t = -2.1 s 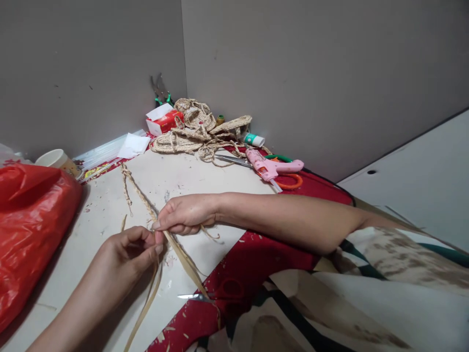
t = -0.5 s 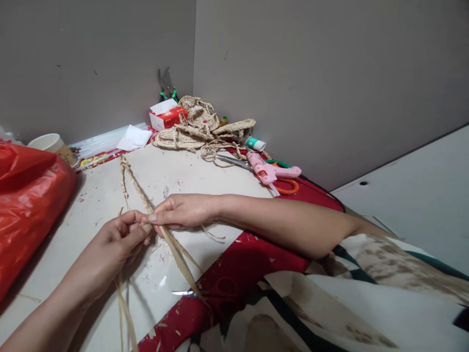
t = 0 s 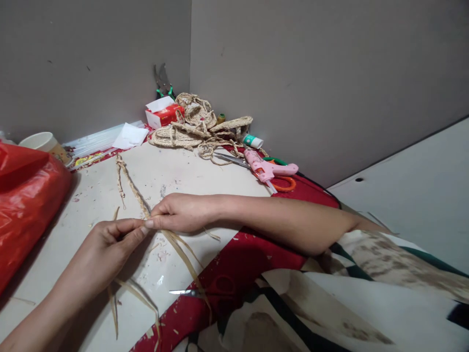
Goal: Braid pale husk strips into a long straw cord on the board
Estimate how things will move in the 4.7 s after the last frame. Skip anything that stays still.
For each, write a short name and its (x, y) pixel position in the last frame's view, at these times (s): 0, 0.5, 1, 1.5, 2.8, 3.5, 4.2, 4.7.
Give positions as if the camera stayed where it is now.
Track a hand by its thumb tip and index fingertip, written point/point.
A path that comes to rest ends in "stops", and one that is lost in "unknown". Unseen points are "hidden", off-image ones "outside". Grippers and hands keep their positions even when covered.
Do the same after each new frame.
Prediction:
left hand: (154, 233)/(153, 234) (146, 229)/(147, 229) (149, 232)/(142, 228) (154, 228)/(146, 236) (150, 230)/(138, 239) (157, 238)/(147, 235) (154, 232)/(155, 237) (153, 231)/(152, 242)
right hand: (151, 230)/(167, 232) (148, 226)/(168, 227) (146, 228)/(165, 230) (145, 232)/(158, 237) (147, 234)/(152, 243) (143, 239)/(162, 242) (150, 237)/(154, 249) (157, 234)/(167, 241)

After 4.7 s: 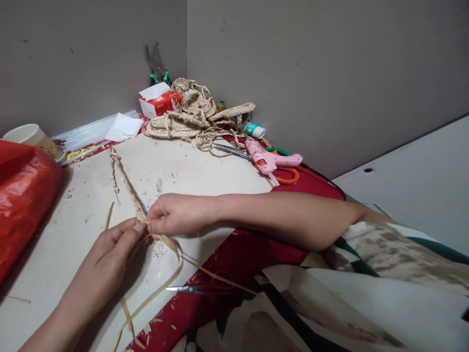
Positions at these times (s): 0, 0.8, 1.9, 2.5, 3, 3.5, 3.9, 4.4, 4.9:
thin husk strip: (109, 216) (109, 216) (109, 216) (109, 216) (109, 216) (107, 215) (94, 240) (115, 262) (115, 268)
left hand: (148, 228)/(147, 239) (149, 222)/(144, 247) (153, 230)/(158, 233) (148, 235)/(141, 260) (163, 287)/(169, 282) (114, 215)/(107, 222) (115, 225)/(107, 219) (138, 234)/(124, 249) (146, 229)/(132, 231)
right hand: (153, 231)/(163, 238) (159, 236)/(170, 240) (136, 233)/(158, 239) (137, 228)/(157, 236) (141, 242)/(150, 245) (143, 238)/(148, 245) (142, 238)/(148, 244) (136, 237)/(148, 241) (136, 236)/(152, 237)

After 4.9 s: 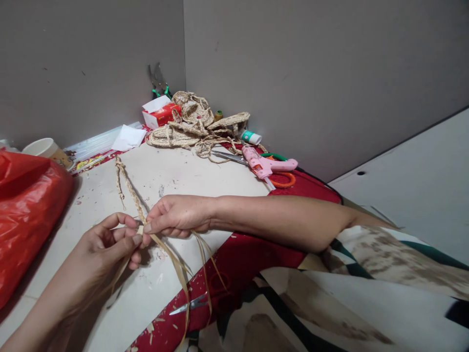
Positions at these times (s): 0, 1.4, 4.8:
left hand: (149, 232)/(137, 234) (148, 233)/(151, 250) unknown
right hand: (141, 238)/(154, 239) (151, 237)/(154, 249) (147, 246)/(164, 251)

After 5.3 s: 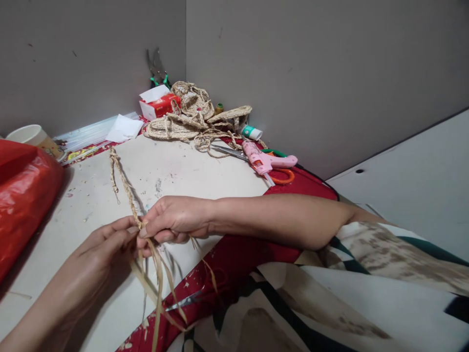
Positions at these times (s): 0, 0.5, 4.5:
right hand: (141, 238)/(143, 248) (152, 242)/(158, 248) (160, 242)/(168, 247)

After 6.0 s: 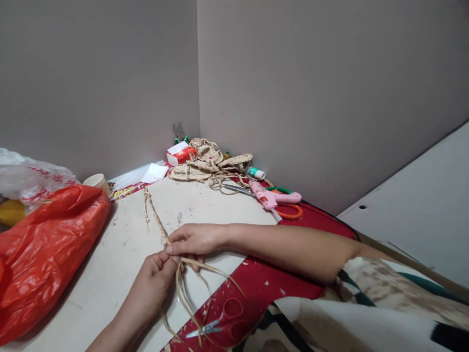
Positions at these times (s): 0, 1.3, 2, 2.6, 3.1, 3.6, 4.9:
braided straw cord: (166, 238) (173, 240) (173, 236) (174, 228) (175, 235) stops
red plastic bag: (48, 256) (48, 256) (48, 256) (48, 256) (51, 250) (47, 246) (100, 231)
left hand: (187, 252)/(190, 272) (183, 251)/(178, 268) (179, 253)/(177, 267) (150, 244)/(139, 260) (67, 214)/(63, 212) (81, 231)/(80, 227) (66, 216)/(63, 224)
right hand: (165, 254)/(175, 261) (176, 263)/(184, 264) (168, 255)/(185, 263) (175, 247)/(189, 248) (178, 254)/(192, 249) stops

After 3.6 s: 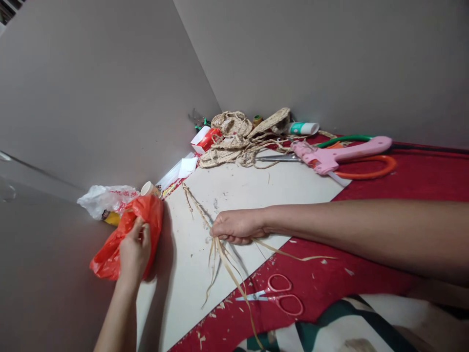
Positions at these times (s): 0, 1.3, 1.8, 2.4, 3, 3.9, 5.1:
braided straw cord: (208, 225) (208, 224) (209, 223) (209, 223) (206, 214) (206, 217) (208, 225)
wide pale corn husk: hidden (131, 263) (183, 253) (185, 258) (199, 267) (223, 274) (182, 277)
red plastic bag: (132, 240) (145, 232) stops
left hand: (148, 228)/(147, 224) (128, 226)/(130, 229) (171, 243)/(170, 229) (187, 254)/(188, 258) (207, 238)/(207, 230) (215, 237)/(214, 235) (189, 236)/(189, 236)
right hand: (216, 238)/(226, 234) (215, 239)/(227, 234) (214, 237)/(227, 233) (215, 237)/(228, 233) (209, 233)/(222, 239) (216, 238)/(225, 242) (219, 239)/(224, 247)

